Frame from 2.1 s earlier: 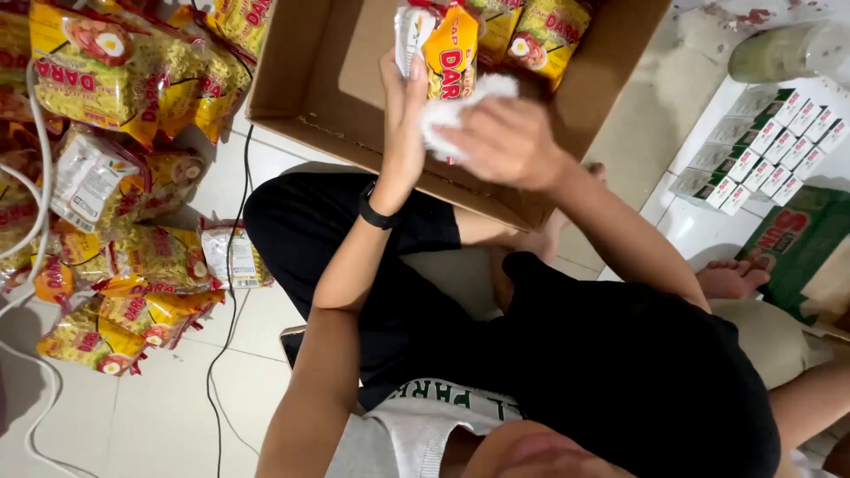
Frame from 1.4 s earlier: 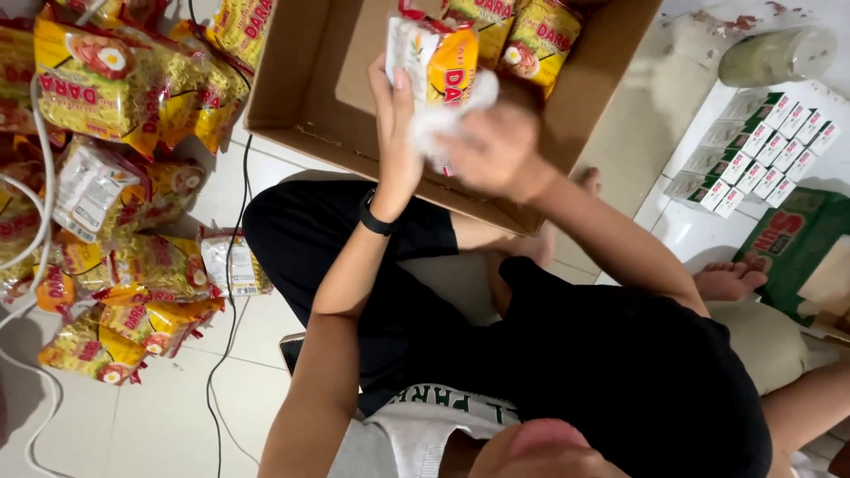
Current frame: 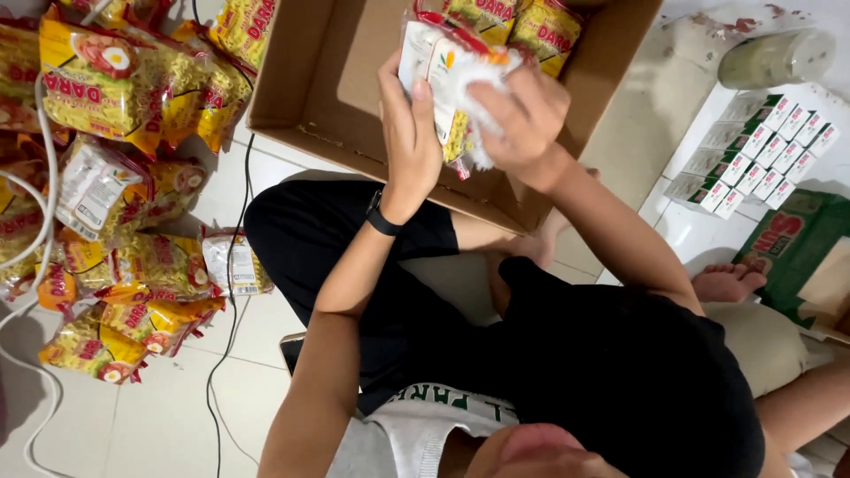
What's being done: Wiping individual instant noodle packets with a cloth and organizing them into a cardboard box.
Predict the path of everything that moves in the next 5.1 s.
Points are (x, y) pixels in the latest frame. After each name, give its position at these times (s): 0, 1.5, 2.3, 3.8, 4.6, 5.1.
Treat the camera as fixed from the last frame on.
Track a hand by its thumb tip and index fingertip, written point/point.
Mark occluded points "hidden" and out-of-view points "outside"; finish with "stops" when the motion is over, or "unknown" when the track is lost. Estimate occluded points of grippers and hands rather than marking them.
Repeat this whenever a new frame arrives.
yellow instant noodle packet: (445, 82) (441, 76) (442, 71) (478, 114) (447, 103) (439, 102)
fluffy white cloth: (478, 100) (461, 125) (454, 120) (533, 99) (472, 177) (493, 99)
left hand: (419, 88)/(412, 54) (404, 95)/(408, 59) (404, 81)/(407, 58) (485, 187)/(472, 75) (437, 168)/(480, 48) (436, 157)/(475, 40)
right hand: (480, 97)/(474, 88) (429, 150)/(429, 155) (443, 152)/(457, 140) (544, 103)/(548, 74) (498, 198)/(473, 189) (519, 97)/(500, 106)

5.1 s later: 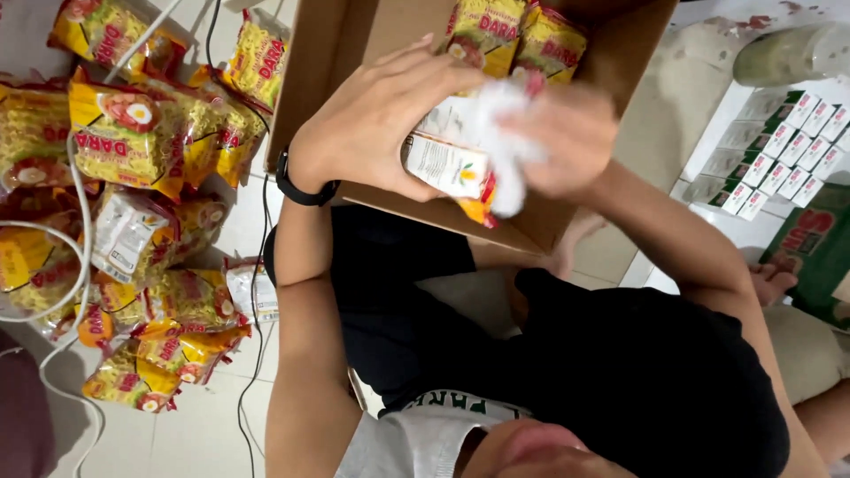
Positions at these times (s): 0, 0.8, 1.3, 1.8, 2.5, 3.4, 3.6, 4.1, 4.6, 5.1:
yellow instant noodle packet: (449, 143) (440, 132) (434, 125) (437, 119) (437, 110) (444, 109) (439, 105) (437, 114) (423, 121) (436, 131)
fluffy white cloth: (502, 135) (493, 108) (479, 154) (475, 151) (472, 173) (503, 130) (474, 161) (484, 170) (495, 161) (505, 134)
left hand: (448, 194)/(482, 84) (448, 184)/(461, 81) (432, 181)/(449, 72) (432, 174)/(456, 70) (444, 166)/(451, 57) (458, 162)/(455, 57) (449, 163)/(447, 55) (454, 174)/(448, 62) (439, 170)/(441, 60) (447, 180)/(459, 73)
right hand: (528, 134)/(510, 141) (501, 139)/(495, 96) (489, 187)/(475, 162) (480, 177)/(471, 171) (494, 189)/(476, 183) (521, 139)/(514, 123) (485, 180)/(476, 167) (510, 203)/(491, 177) (513, 178)/(493, 148) (506, 136)/(505, 124)

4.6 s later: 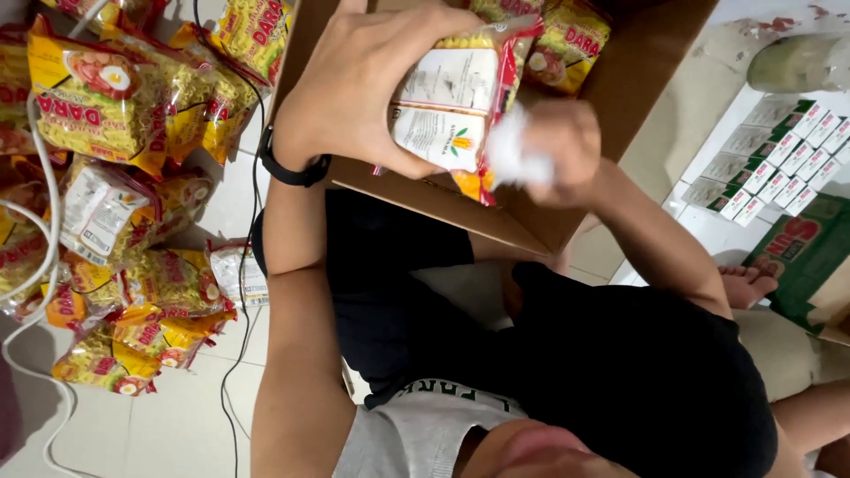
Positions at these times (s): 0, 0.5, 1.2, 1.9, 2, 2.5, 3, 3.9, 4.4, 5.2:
yellow instant noodle packet: (445, 104) (456, 116) (457, 114) (473, 114) (474, 111) (482, 108) (482, 118) (486, 107) (483, 102) (480, 97)
fluffy white cloth: (515, 151) (527, 122) (522, 117) (540, 101) (542, 99) (553, 77) (553, 101) (554, 97) (547, 96) (525, 121)
left hand: (456, 158)/(472, 36) (462, 169)/(490, 52) (462, 174)/(492, 53) (479, 161)/(503, 47) (484, 160)/(502, 47) (488, 154)/(518, 40) (495, 165)/(532, 43) (498, 148)/(522, 34) (492, 137)/(514, 26) (492, 145)/(509, 19)
right hand: (533, 172)/(514, 138) (528, 125)/(527, 111) (523, 125)/(516, 115) (527, 112)/(538, 99) (545, 95)/(540, 84) (552, 69)/(554, 61) (551, 102)/(545, 93) (552, 72)/(551, 73) (540, 87)/(541, 81) (537, 132)/(520, 126)

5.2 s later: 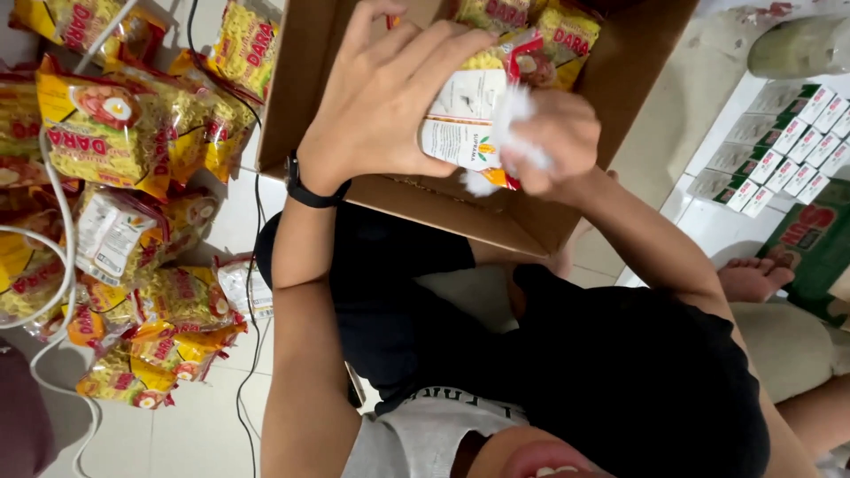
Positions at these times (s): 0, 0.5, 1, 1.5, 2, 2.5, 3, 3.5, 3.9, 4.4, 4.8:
yellow instant noodle packet: (464, 113) (455, 101) (452, 92) (465, 104) (476, 108) (478, 112) (475, 105) (481, 115) (483, 118) (508, 125) (515, 130)
fluffy white cloth: (511, 133) (497, 156) (499, 143) (521, 108) (540, 83) (541, 76) (543, 69) (539, 69) (543, 99) (572, 77) (578, 84)
left hand: (480, 158)/(484, 38) (478, 144)/(474, 26) (483, 146)/(463, 21) (493, 141)/(479, 30) (491, 147)/(491, 41) (488, 143)/(494, 43) (480, 139)/(490, 33) (497, 150)/(498, 48) (505, 147)/(509, 42) (545, 172)/(532, 54) (550, 169)/(538, 68)
right hand: (523, 143)/(507, 137) (506, 148)/(493, 149) (508, 117)/(500, 117) (517, 97)/(511, 97) (532, 55)/(531, 69) (533, 51)/(534, 61) (536, 33)/(538, 55) (535, 46)/(543, 60) (539, 87)/(535, 84) (566, 60)/(565, 81) (574, 65)/(569, 78)

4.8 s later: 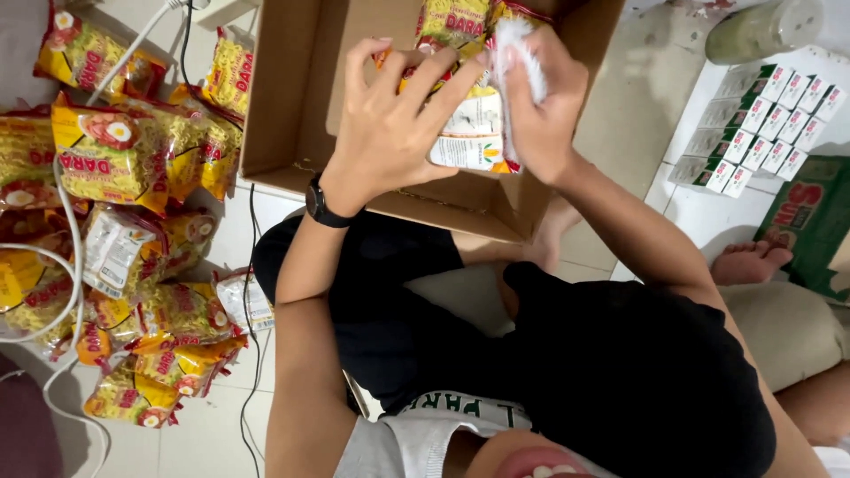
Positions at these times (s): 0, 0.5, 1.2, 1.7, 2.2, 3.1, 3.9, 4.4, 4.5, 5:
yellow instant noodle packet: (464, 117) (460, 116) (454, 115) (438, 110) (418, 112) (410, 96) (385, 81) (397, 77) (400, 80) (427, 86)
fluffy white cloth: (518, 73) (510, 92) (504, 87) (494, 111) (482, 115) (467, 127) (473, 127) (482, 113) (501, 112) (434, 165)
left hand: (502, 151)/(474, 59) (499, 172)/(471, 52) (498, 163)/(463, 54) (483, 156)/(436, 41) (466, 147)/(416, 43) (465, 150)/(394, 28) (355, 59)/(399, 17) (368, 84)/(400, 61) (366, 89)/(392, 61) (383, 93)/(410, 60)
right hand: (509, 55)/(510, 69) (499, 77)/(499, 87) (489, 70)/(491, 77) (490, 95)/(494, 105) (468, 114)/(472, 125) (465, 109)/(465, 108) (507, 109)/(497, 67) (512, 102)/(527, 53) (540, 107)/(539, 66) (437, 172)/(436, 157)

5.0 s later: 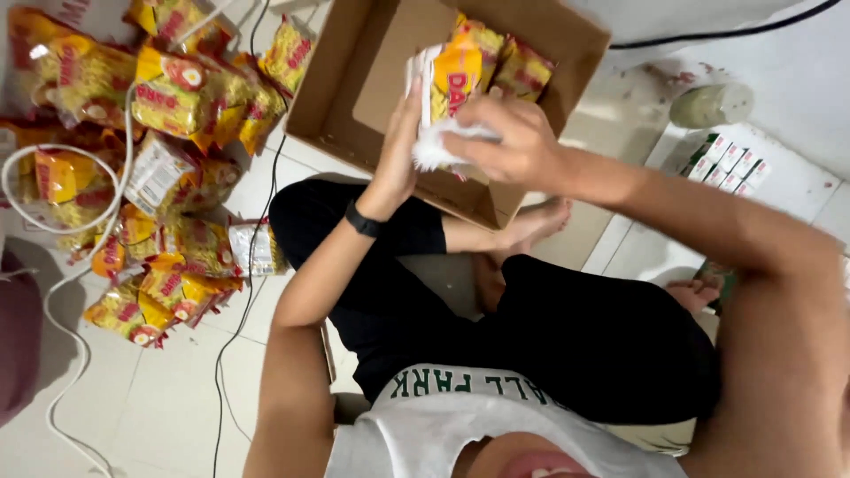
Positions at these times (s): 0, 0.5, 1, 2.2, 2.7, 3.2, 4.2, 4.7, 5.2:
yellow instant noodle packet: (449, 90) (449, 142) (453, 130) (460, 115) (444, 123) (427, 119) (430, 85) (423, 108) (414, 102)
fluffy white cloth: (445, 142) (456, 95) (466, 116) (429, 138) (489, 82) (465, 96) (431, 129) (435, 106) (436, 99)
left hand: (417, 87)/(439, 70) (433, 107)/(441, 93) (396, 111)/(431, 81) (481, 179)/(427, 121) (489, 168)/(400, 128) (463, 152)/(394, 136) (459, 137)/(402, 99) (456, 143)/(403, 103) (433, 130)/(400, 101)
right hand: (446, 147)/(447, 137) (472, 79)/(470, 77) (495, 126)/(507, 118) (460, 188)/(448, 132) (480, 55)/(481, 35) (475, 81)/(472, 57) (428, 125)/(414, 110) (453, 83)/(443, 85) (409, 108)/(417, 116)

